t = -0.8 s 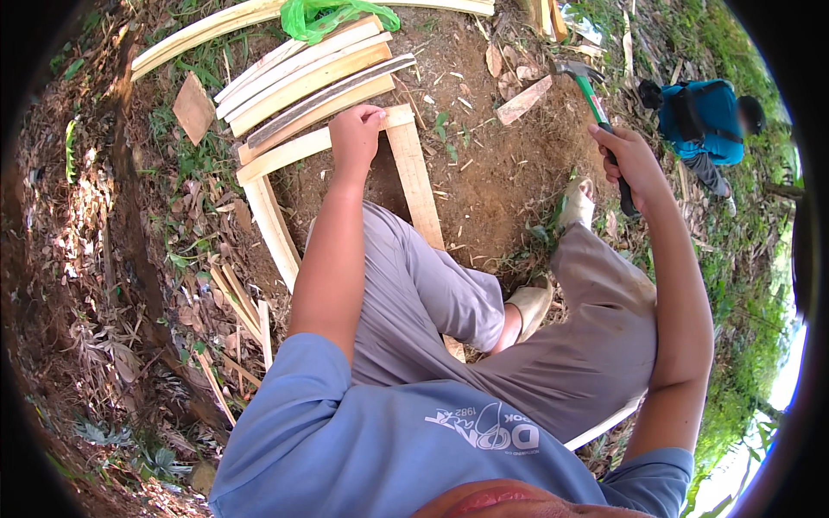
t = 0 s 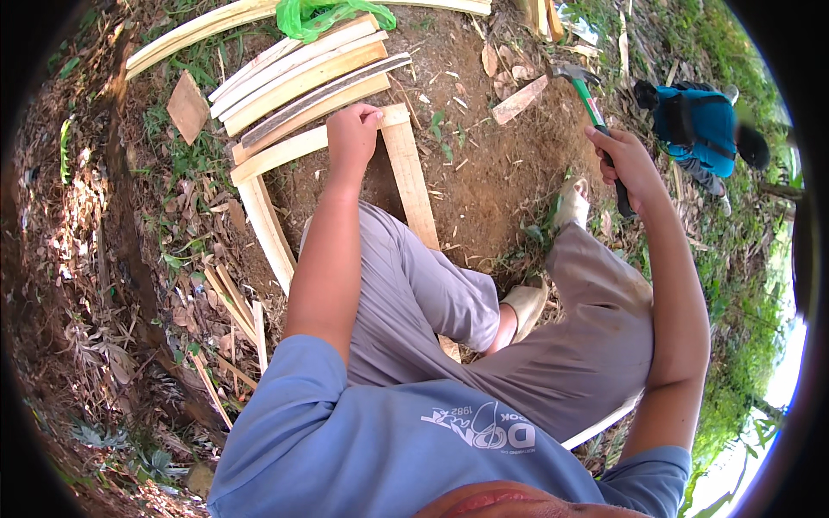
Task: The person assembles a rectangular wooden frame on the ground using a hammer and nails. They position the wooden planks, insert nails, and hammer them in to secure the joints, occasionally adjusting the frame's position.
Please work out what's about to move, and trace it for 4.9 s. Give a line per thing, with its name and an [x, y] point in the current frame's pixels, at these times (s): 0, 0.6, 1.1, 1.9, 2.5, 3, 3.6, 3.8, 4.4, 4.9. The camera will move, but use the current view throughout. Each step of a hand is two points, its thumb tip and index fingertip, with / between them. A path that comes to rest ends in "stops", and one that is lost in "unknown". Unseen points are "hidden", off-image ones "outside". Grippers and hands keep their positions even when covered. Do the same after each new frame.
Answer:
claw hammer with green and black handle: [595, 114] [518, 112] [425, 143] [424, 142] [422, 150] [422, 143] [437, 146] [427, 151] [435, 146] [427, 147]
left hand: [379, 113]/[376, 114] [389, 115]/[386, 113] [399, 114]/[391, 113] [396, 114]/[390, 114] [392, 116]/[388, 114] [391, 116]/[387, 115] [354, 113]/[353, 100] [351, 112]/[346, 119] [354, 109]/[351, 125] [354, 109]/[351, 128]
right hand: [587, 128]/[605, 153] [527, 152]/[534, 151] [435, 181]/[443, 168] [427, 181]/[437, 161] [429, 184]/[439, 169] [423, 177]/[434, 158] [441, 181]/[449, 166] [435, 189]/[443, 171] [428, 186]/[435, 168] [432, 187]/[439, 179]

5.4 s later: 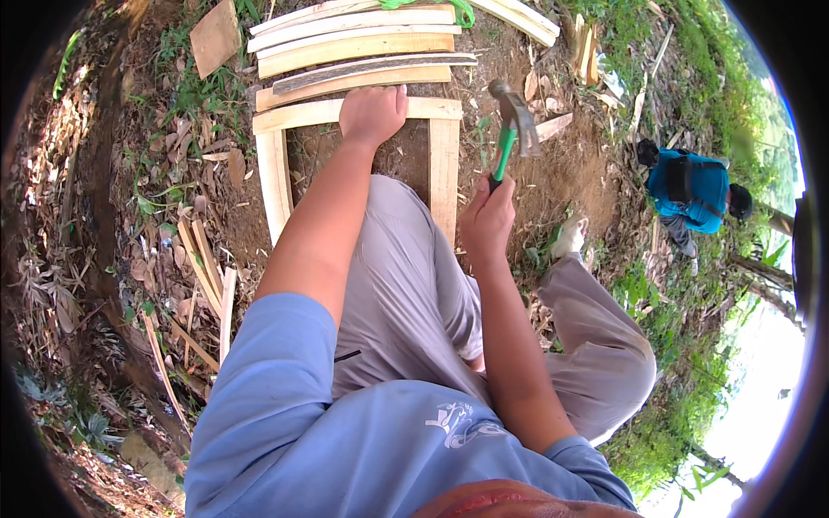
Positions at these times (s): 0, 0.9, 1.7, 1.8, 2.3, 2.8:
claw hammer with green and black handle: [504, 152] [480, 173] stops
short tan wooden plank: [355, 82] [355, 82] [367, 83] [368, 88] [364, 92] [371, 95]
left hand: [402, 91]/[389, 109] [394, 81]/[379, 85] [408, 85]/[408, 76] [410, 85]/[408, 79] [408, 99]/[402, 89] [394, 116]/[401, 88]
right hand: [479, 183]/[486, 180] [471, 200]/[474, 205] [446, 189]/[458, 198] [444, 189]/[459, 199] [437, 191]/[458, 199] [433, 187]/[454, 191]

